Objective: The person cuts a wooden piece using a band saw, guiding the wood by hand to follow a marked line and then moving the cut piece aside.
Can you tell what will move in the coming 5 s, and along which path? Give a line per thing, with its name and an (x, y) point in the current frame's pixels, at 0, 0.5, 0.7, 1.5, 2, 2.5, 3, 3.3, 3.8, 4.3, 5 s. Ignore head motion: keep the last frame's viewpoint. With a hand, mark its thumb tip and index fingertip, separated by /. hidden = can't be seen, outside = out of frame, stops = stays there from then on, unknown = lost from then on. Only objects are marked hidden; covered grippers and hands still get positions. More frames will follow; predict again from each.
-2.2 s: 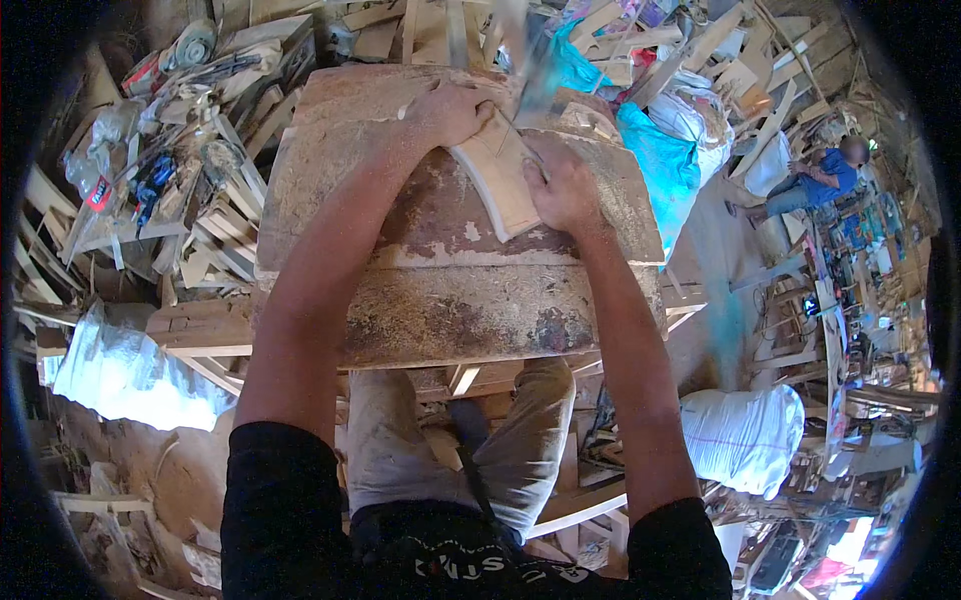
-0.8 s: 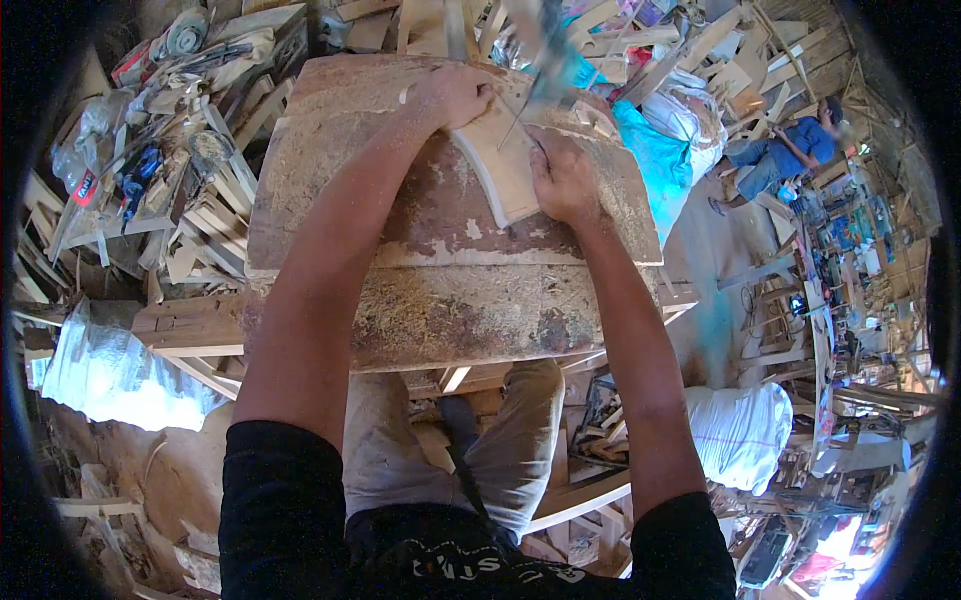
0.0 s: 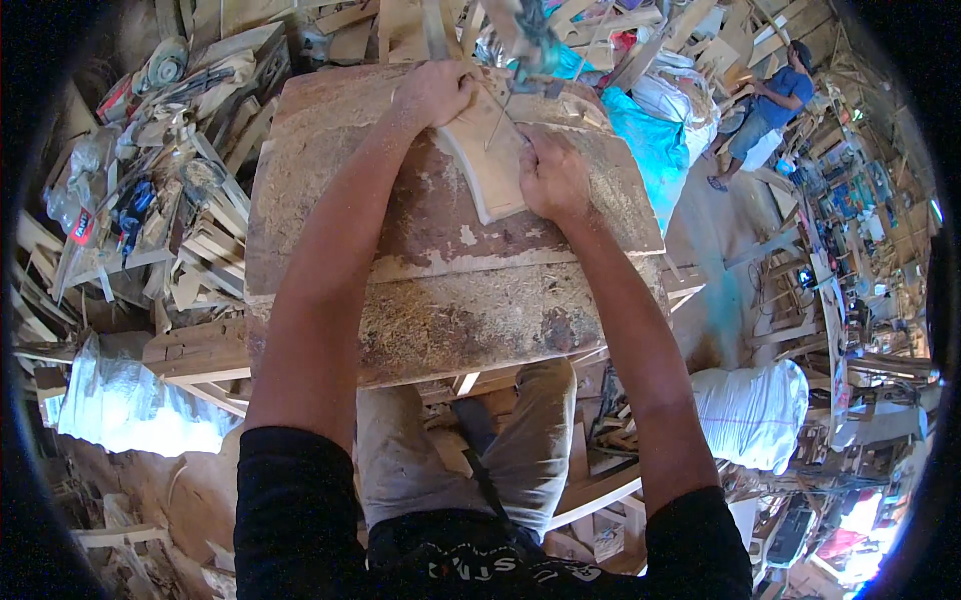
curved wooden piece: (483, 154) (479, 151) (484, 151) (479, 149) (481, 145) (480, 144) (477, 144) (477, 140) (476, 141) (476, 136) (478, 130)
left hand: (476, 81)/(476, 75) (469, 74)/(475, 72) (475, 75)/(479, 73) (475, 69)/(475, 68) (475, 69)/(481, 67) (475, 67)/(477, 61) (475, 65)/(481, 56) (473, 66)/(477, 60) (473, 61)/(478, 56) (471, 61)/(476, 52) (465, 95)/(447, 71)

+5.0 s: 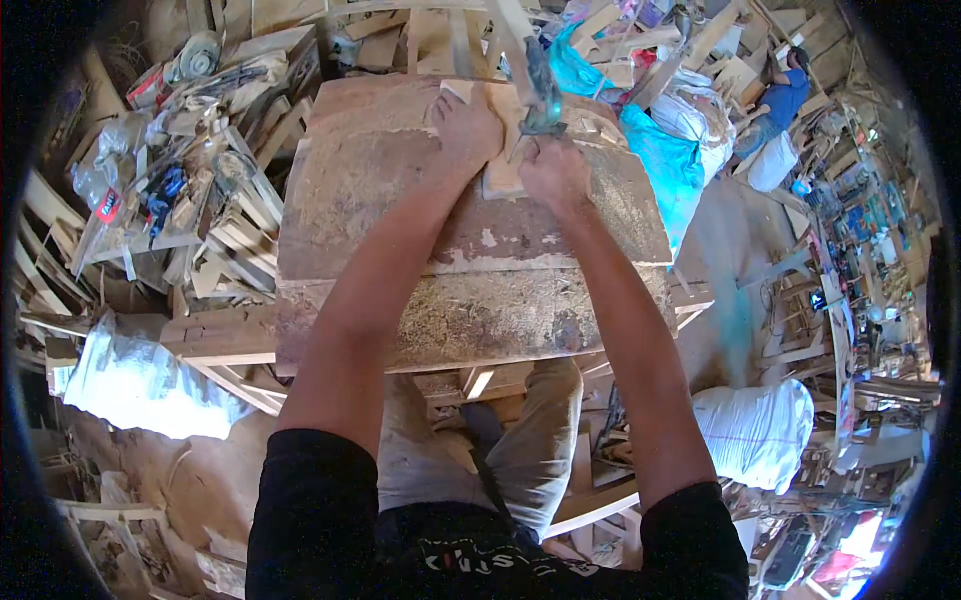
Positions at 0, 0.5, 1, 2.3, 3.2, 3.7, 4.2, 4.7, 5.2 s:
curved wooden piece: (502, 141) (507, 136) (508, 133) (508, 136) (494, 139) (502, 126) (496, 128) (479, 128) (369, 197)
wide notched wooden offcut: hidden hidden hidden hidden hidden hidden hidden (548, 139) (625, 201)
left hand: (490, 107)/(474, 83) (492, 107)/(479, 86) (492, 106)/(478, 86) (497, 104)/(481, 82) (485, 101)/(477, 78) (488, 95)/(474, 71) (487, 99)/(472, 72) (485, 97)/(486, 78) (339, 173)/(354, 148)
right hand: (531, 152)/(541, 137) (535, 141)/(545, 135) (540, 143)/(545, 128) (536, 141)/(544, 142) (530, 143)/(540, 137) (529, 133)/(538, 136) (523, 134)/(530, 138) (565, 145)/(561, 138) (653, 233)/(658, 215)

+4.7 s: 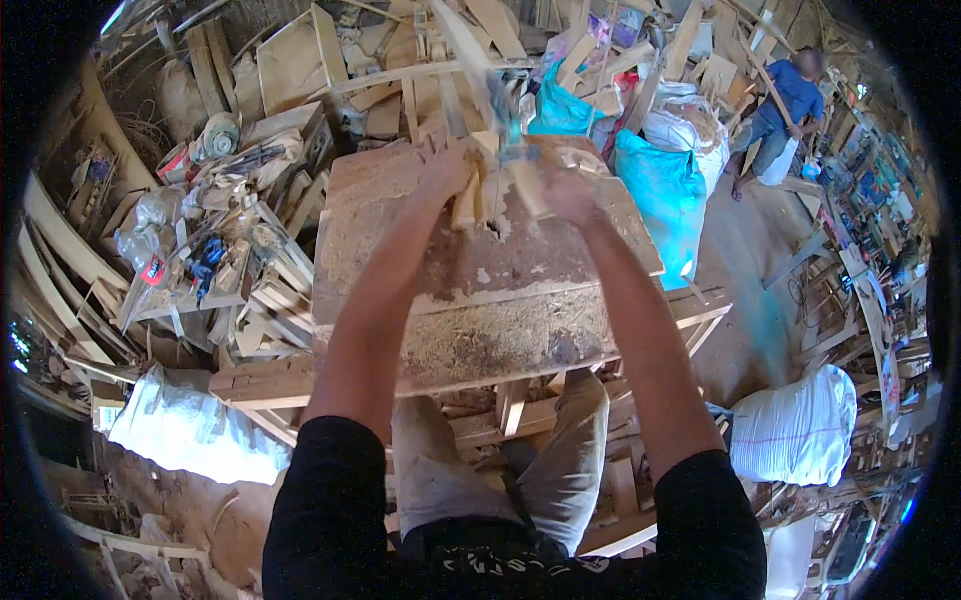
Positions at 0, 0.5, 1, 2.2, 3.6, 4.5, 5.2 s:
curved wooden piece: (468, 187) (381, 261) (398, 259) (406, 236) stops
wide notched wooden offcut: (529, 186) (602, 225) stops
left hand: (468, 160)/(466, 142) (353, 243)/(363, 221) (383, 277)/(372, 250) (392, 252)/(381, 230) stops
right hand: (544, 188)/(541, 182) (629, 249)/(631, 231) (410, 240)/(416, 228) (410, 211)/(423, 189) stops

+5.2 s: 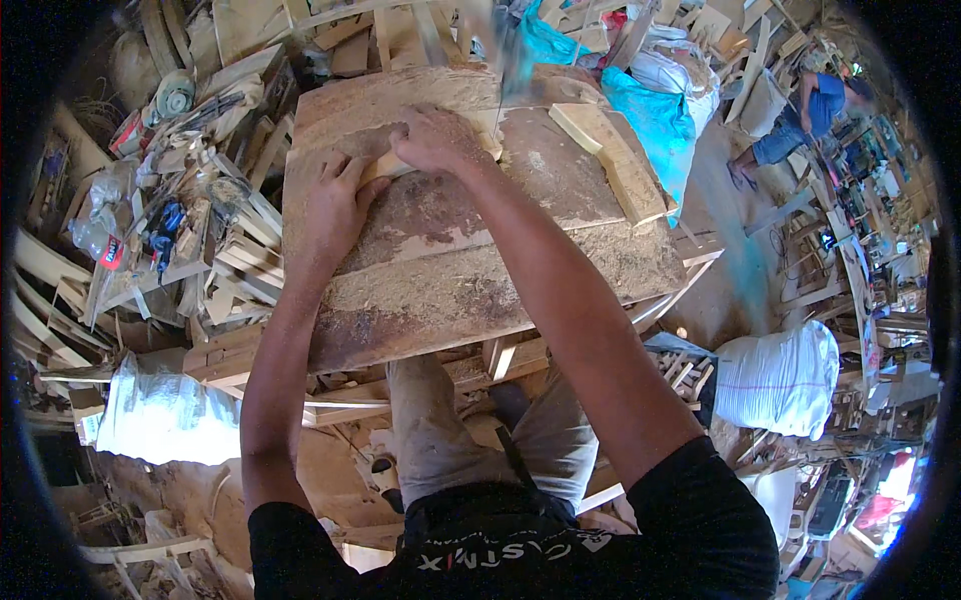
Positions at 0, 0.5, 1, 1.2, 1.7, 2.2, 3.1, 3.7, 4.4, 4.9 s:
curved wooden piece: (393, 163) (393, 164) (389, 166) (389, 163) (389, 163) (390, 162) (386, 160) (393, 158) (378, 198) (425, 200)
left hand: (383, 181)/(371, 156) (385, 182)/(372, 157) (383, 183)/(367, 160) (382, 182)/(368, 159) (382, 179)/(368, 157) (380, 181)/(369, 157) (381, 180)/(372, 157) (391, 175)/(376, 159) (390, 256)/(370, 204) (398, 227)/(374, 188)
right hand: (397, 135)/(407, 107) (398, 132)/(405, 106) (395, 132)/(404, 107) (396, 133)/(405, 106) (396, 131)/(405, 105) (392, 129)/(403, 106) (394, 131)/(398, 105) (398, 125)/(400, 105) (420, 214)/(404, 177) (550, 197)/(552, 190)

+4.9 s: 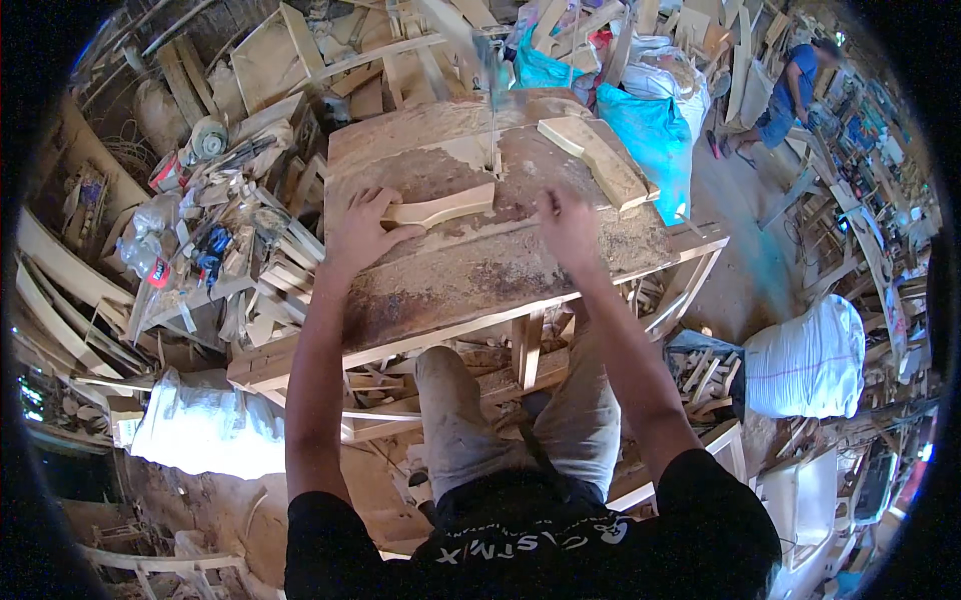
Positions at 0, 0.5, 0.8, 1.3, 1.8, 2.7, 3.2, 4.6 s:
curved wooden piece: (440, 208) (436, 204) (432, 198) (431, 196) (440, 198) (421, 195) stops
left hand: (419, 231)/(397, 202) (418, 230)/(396, 202) (401, 224)/(381, 196) (405, 222)/(383, 198) (416, 224)/(394, 195) (422, 211)/(406, 185) stops
right hand: (542, 194)/(544, 190) (501, 168)/(508, 169) (517, 169)/(525, 168) (483, 169)/(492, 166) (521, 154)/(530, 157) (423, 171)/(423, 155) (426, 168)/(424, 145) (422, 169)/(422, 142)

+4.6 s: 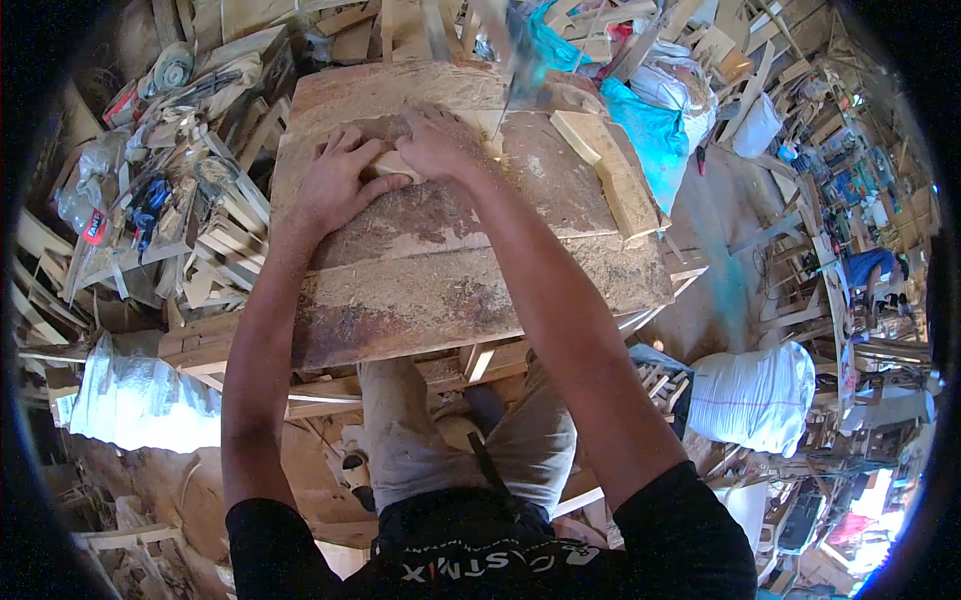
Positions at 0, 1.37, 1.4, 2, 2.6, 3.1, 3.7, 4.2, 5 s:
curved wooden piece: (396, 163) (394, 165) (393, 166) (392, 162) (392, 160) (397, 162) (394, 158) (390, 156) (414, 154)
left hand: (398, 184)/(382, 149) (397, 186)/(383, 152) (397, 186)/(383, 151) (402, 182)/(383, 150) (400, 180)/(382, 146) (401, 176)/(384, 141) (398, 176)/(383, 140) (398, 176)/(381, 142) (381, 181)/(362, 145)
right hand: (404, 139)/(410, 105) (400, 144)/(402, 107) (400, 143)/(402, 105) (400, 143)/(402, 102) (395, 139)/(400, 102) (405, 137)/(406, 102) (396, 133)/(400, 100) (392, 137)/(397, 102) (417, 197)/(424, 163)

